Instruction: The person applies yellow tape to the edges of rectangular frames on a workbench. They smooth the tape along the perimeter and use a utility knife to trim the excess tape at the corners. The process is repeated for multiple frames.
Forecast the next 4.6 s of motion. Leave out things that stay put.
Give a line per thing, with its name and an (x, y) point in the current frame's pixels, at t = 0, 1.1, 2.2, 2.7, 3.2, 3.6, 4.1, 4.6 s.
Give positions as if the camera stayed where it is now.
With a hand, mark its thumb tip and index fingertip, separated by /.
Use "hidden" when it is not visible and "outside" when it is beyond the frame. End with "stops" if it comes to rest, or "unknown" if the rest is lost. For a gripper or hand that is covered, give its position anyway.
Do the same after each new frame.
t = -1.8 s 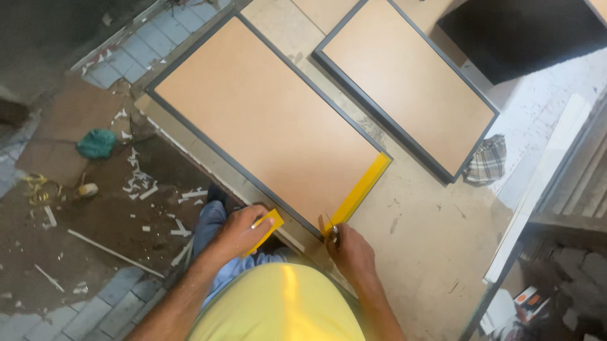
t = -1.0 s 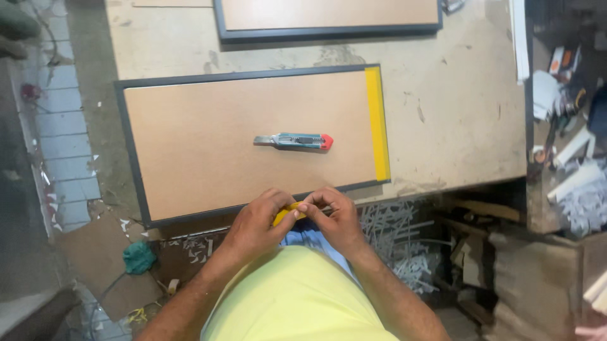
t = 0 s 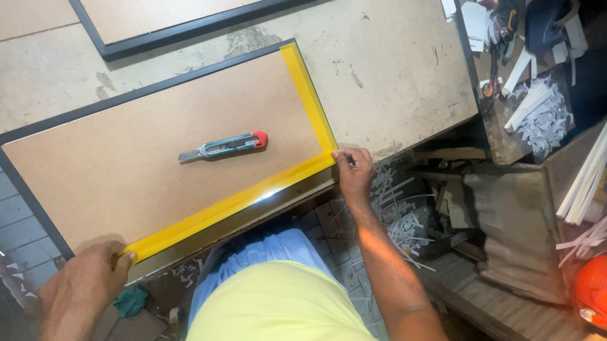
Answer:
teal and red utility knife: (228, 146) (228, 146) (228, 146) (228, 146) (228, 146) (228, 146) (228, 146) (147, 231)
yellow tape roll: (123, 256) (121, 254) (82, 266) (77, 268) (83, 266) (85, 258) (83, 256) (93, 257)
left hand: (132, 257)/(123, 256) (128, 256)/(119, 261) (94, 272)/(95, 260) (96, 270)/(98, 264) (101, 262)/(101, 261) (103, 255)/(100, 256) (100, 252)/(96, 254) (104, 253)/(103, 252)
right hand: (336, 153)/(340, 152) (307, 192)/(324, 156) (308, 187)/(314, 156) (311, 182)/(312, 153) (306, 175)/(310, 144) (186, 227)/(170, 201) (181, 170)/(165, 145) (146, 242)/(155, 219)

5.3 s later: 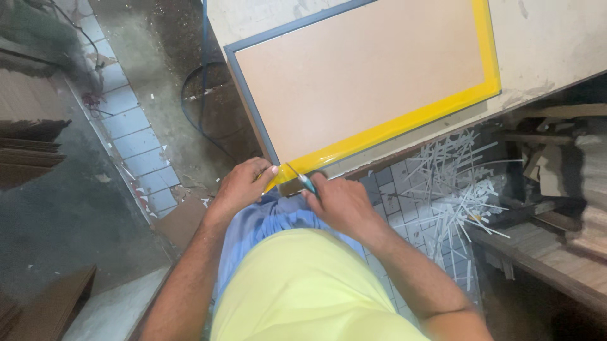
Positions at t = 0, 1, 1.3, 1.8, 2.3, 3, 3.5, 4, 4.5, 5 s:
teal and red utility knife: (307, 184) (380, 96) (390, 102) stops
yellow tape roll: (268, 181) (372, 122) (427, 93) (289, 83) (267, 61) (277, 54) (282, 46) (235, 62) (235, 68) (237, 71)
left hand: (275, 168)/(273, 173) (386, 118)/(379, 108) (449, 84)/(441, 76) (309, 71)/(294, 73) (278, 53)/(262, 58) (288, 46)/(274, 49) (293, 39)/(281, 43) (251, 57)/(250, 58) (252, 55)/(247, 67) (252, 58)/(245, 76)
right hand: (305, 194)/(319, 190) (404, 104)/(400, 94) (437, 82)/(438, 84) outside outside (415, 17)/outside outside outside outside outside

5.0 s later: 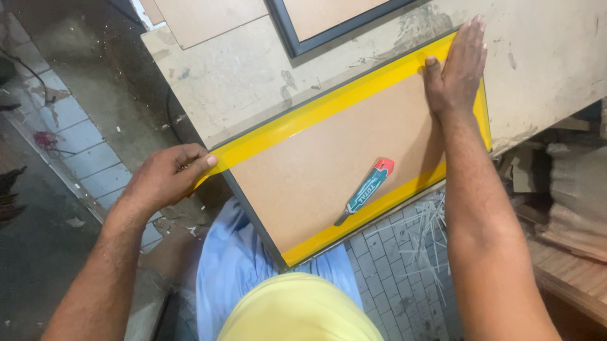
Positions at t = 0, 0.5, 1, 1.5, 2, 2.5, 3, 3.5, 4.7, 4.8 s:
teal and red utility knife: (367, 189) (367, 189) (353, 206) (256, 191) (240, 177) (254, 164) (241, 128) (300, 187) (279, 284) (279, 284)
yellow tape roll: (198, 172) (194, 179) (202, 168) (205, 165) (211, 161) (211, 156) (200, 181) (254, 275) (272, 275) (271, 277)
left hand: (214, 159)/(208, 171) (217, 158)/(211, 164) (216, 159)/(213, 160) (216, 157)/(215, 153) (219, 152)/(219, 150) (221, 148)/(219, 153) (198, 184)/(193, 180) (253, 261)/(253, 255) (265, 269)/(266, 260) (261, 270)/(264, 260)
right hand: (428, 58)/(467, 22) (191, 221)/(228, 143) (364, 205)/(352, 190) (237, 195)/(245, 167) (236, 179)/(255, 181) (242, 172)/(275, 170) (229, 142)/(262, 124) (296, 182)/(314, 159) (166, 148)/(166, 144) (165, 148)/(164, 144)

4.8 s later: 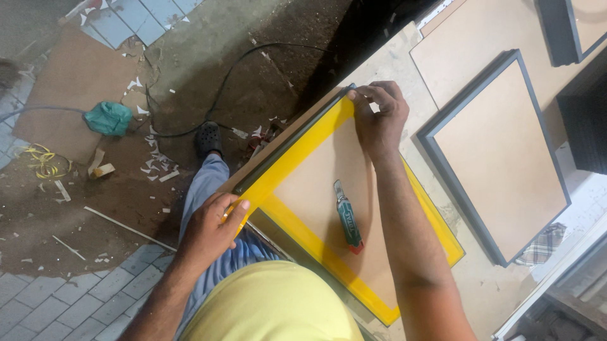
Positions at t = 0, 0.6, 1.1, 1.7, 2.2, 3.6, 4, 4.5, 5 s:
teal and red utility knife: (347, 219) (347, 219) (347, 219) (345, 204) (264, 206) (442, 310) (448, 320) stops
yellow tape roll: (232, 217) (234, 212) (235, 208) (241, 203) (241, 206) (251, 165) (240, 151) hidden hidden
black-edged rectangular frame: (351, 204) (351, 204) (351, 204) (351, 204) (351, 204) (358, 196) (321, 179) (292, 178) (292, 178)
black-edged rectangular frame: (498, 156) (498, 156) (498, 156) (498, 156) (498, 156) (498, 156) (498, 156) (498, 156) (498, 171)
left hand: (244, 204)/(242, 203) (243, 198)/(243, 199) (243, 195)/(242, 198) (245, 188)/(245, 193) (245, 185)/(245, 190) (261, 197)/(274, 162) (242, 182)/(250, 148) (242, 194)/(229, 173) unknown
right hand: (350, 93)/(355, 93) (352, 91)/(369, 72) (320, 124)/(372, 99) (333, 213)/(356, 195) (273, 215)/(281, 206) (432, 311)/(456, 318) (386, 319)/(400, 318) (490, 277)/(490, 277) (511, 266)/(503, 267)

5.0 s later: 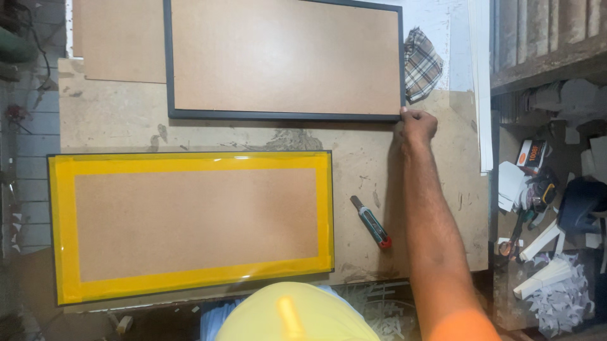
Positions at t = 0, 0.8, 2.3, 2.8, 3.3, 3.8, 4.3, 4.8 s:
yellow tape roll: hidden outside (43, 325) (294, 315) (299, 306) (290, 298) stops
black-edged rectangular frame: (286, 57) (186, 160) (175, 241) stops
right hand: (403, 106)/(402, 113) (318, 229)/(316, 208) (321, 275)/(330, 249) (321, 312)/(317, 292) (315, 242)/(317, 240) (290, 153)/(293, 150) (291, 152)/(295, 149) (293, 152)/(295, 139)

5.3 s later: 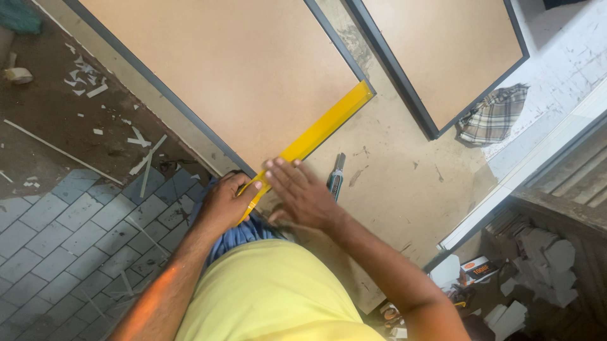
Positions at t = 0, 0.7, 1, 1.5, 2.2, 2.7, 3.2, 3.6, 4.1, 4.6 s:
teal and red utility knife: (335, 182) (335, 182) (332, 188) (280, 195) (303, 215) (292, 173) (276, 139) outside stops
yellow tape roll: (249, 199) (248, 195) (246, 190) (257, 193) (261, 195) (265, 185) (162, 110) (153, 75) (88, 54) outside
left hand: (258, 184)/(253, 191) (260, 184)/(252, 191) (255, 180)/(253, 187) (260, 178)/(255, 184) (268, 175)/(264, 181) (263, 182)/(257, 184) (171, 115)/(175, 104) (160, 84)/(166, 74) (91, 73)/(117, 60) outside
right hand: (269, 215)/(271, 168) (261, 218)/(276, 175) (326, 188)/(349, 177) (278, 194)/(291, 187) (301, 216)/(315, 212) (273, 175)/(298, 175) (252, 141)/(281, 140) (169, 97)/(195, 89) (263, 188)/(264, 192) (293, 184)/(297, 187)

